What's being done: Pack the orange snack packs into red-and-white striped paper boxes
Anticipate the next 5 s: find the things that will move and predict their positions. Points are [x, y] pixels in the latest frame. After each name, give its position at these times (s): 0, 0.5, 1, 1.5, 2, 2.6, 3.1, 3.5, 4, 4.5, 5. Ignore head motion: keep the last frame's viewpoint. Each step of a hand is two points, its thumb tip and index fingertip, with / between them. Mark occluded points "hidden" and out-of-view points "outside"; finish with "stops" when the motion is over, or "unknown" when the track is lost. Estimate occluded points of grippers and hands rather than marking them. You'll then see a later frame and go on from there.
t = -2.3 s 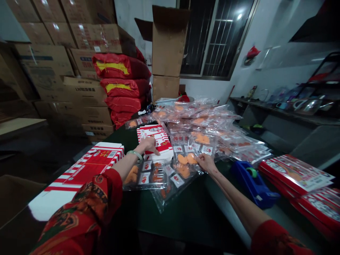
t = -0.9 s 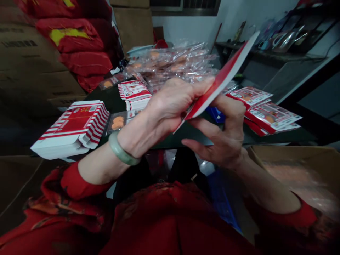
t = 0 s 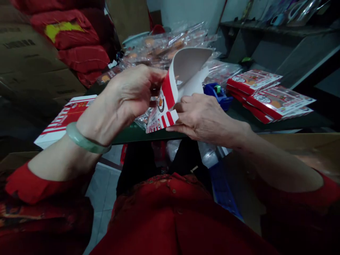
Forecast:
red-and-white striped paper box: [175, 92] [188, 94] [137, 104] [120, 121] [98, 134] [118, 142] [133, 152] [123, 154] [128, 144] [145, 144] [142, 145]
left hand: [171, 55]/[177, 76] [191, 121]/[197, 89] [155, 104]/[145, 64] [130, 132]/[127, 110] [100, 159]/[117, 133] [121, 148]/[115, 129] [136, 157]/[131, 143] [114, 154]/[119, 137] [120, 148]/[123, 132] [129, 139]/[131, 131] [125, 135]/[124, 129]
right hand: [164, 130]/[170, 122] [182, 116]/[186, 124] unknown

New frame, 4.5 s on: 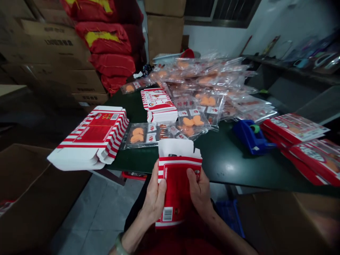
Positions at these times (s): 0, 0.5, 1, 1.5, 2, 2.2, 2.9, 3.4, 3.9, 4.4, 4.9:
red-and-white striped paper box: [178, 186] [175, 187] [182, 181] [191, 177] [185, 181] [183, 181] [181, 181] [183, 181] [185, 180] [180, 182] [182, 186]
left hand: [161, 177]/[158, 160] [155, 168]/[150, 155] [164, 167]/[153, 152] [170, 159]/[163, 148] [163, 162]/[166, 159] [160, 161]/[165, 165] [166, 159]/[167, 159] [182, 157]/[175, 157] [182, 160]/[182, 156] [184, 158]/[185, 158] [187, 158]/[180, 171]
right hand: [188, 168]/[185, 166] [196, 171]/[185, 165] [196, 167]/[193, 164] [205, 163]/[201, 153] [201, 172]/[202, 159] [204, 166]/[200, 164] [205, 169]/[200, 164] [201, 165]/[198, 159] [198, 167]/[196, 164] [190, 158]/[187, 163] [188, 155]/[188, 158]

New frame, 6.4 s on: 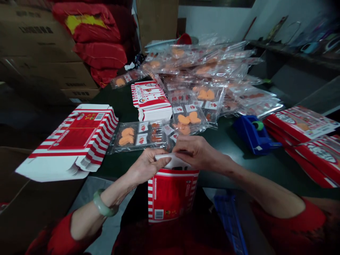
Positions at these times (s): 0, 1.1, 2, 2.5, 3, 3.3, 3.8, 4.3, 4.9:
red-and-white striped paper box: [172, 190] [174, 195] [178, 194] [176, 195] [175, 198] [176, 200] [173, 201] [177, 199] [174, 202]
left hand: [172, 160]/[171, 165] [158, 168]/[166, 160] [161, 170]/[162, 156] [161, 167]/[151, 161] [160, 166]/[155, 164] [164, 168]/[162, 157] [158, 169]/[158, 168] [160, 169]/[160, 165] [151, 169]/[161, 172]
right hand: [176, 153]/[174, 157] [176, 159]/[176, 166] [187, 179]/[199, 158] [196, 172]/[196, 163] [201, 166]/[202, 158] [199, 168]/[197, 169] [198, 171]/[194, 172] [194, 167]/[193, 171] [196, 172]/[193, 173]

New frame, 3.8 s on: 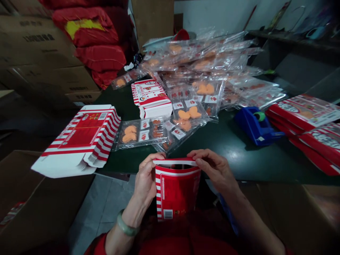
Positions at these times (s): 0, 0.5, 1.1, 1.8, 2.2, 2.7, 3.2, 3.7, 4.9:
red-and-white striped paper box: [176, 190] [180, 188] [177, 191] [172, 193] [173, 193] [174, 194] [171, 189] [167, 191] hidden
left hand: [160, 162]/[161, 161] [162, 161]/[163, 158] [153, 161]/[164, 164] [159, 173]/[169, 169] [163, 181]/[172, 175] [176, 175]/[183, 175] [170, 175]/[179, 172] [160, 178]/[169, 172] unknown
right hand: [199, 161]/[195, 163] [195, 158]/[194, 162] [197, 163]/[194, 164] [193, 165]/[191, 167] [194, 165]/[188, 166] [183, 180]/[187, 179] [185, 179]/[180, 176] [182, 176]/[177, 173] [275, 117]/[274, 117]

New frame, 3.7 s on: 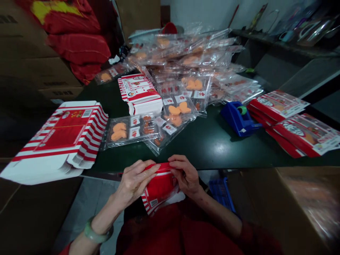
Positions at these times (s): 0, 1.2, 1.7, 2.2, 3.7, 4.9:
red-and-white striped paper box: [159, 186] hidden hidden [169, 184] [177, 183] [166, 161]
right hand: [173, 170]/[169, 168] [253, 110]/[252, 111] [258, 120]/[255, 120] [248, 126]/[248, 126] [187, 182]/[189, 194] [188, 139]/[194, 146]

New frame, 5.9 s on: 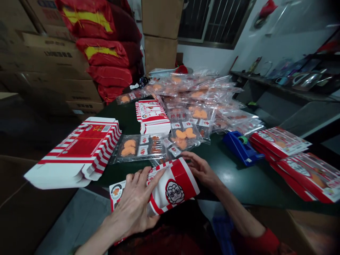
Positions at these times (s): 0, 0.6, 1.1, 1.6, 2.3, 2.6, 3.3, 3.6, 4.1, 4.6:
red-and-white striped paper box: [157, 190] [153, 191] [112, 213] [109, 216] [142, 205] [128, 203] [144, 196] [150, 193] [151, 197] [147, 204]
clear orange snack pack: [141, 147] [141, 147] [139, 149] [149, 156] [183, 165] [179, 163] [187, 173] [185, 174] [189, 188] [213, 185]
left hand: [154, 207]/[162, 169] [147, 215]/[159, 171] outside/[109, 191] [95, 242]/[101, 191] [147, 220]/[136, 173] [134, 214]/[123, 174] unknown
right hand: [185, 168]/[180, 156] [168, 167]/[169, 170] [140, 164]/[131, 140] [135, 148]/[142, 144] [196, 208]/[189, 186] [184, 183]/[170, 155] [183, 171]/[177, 147] [186, 181]/[186, 156] [186, 219]/[169, 172] [207, 198]/[190, 163]

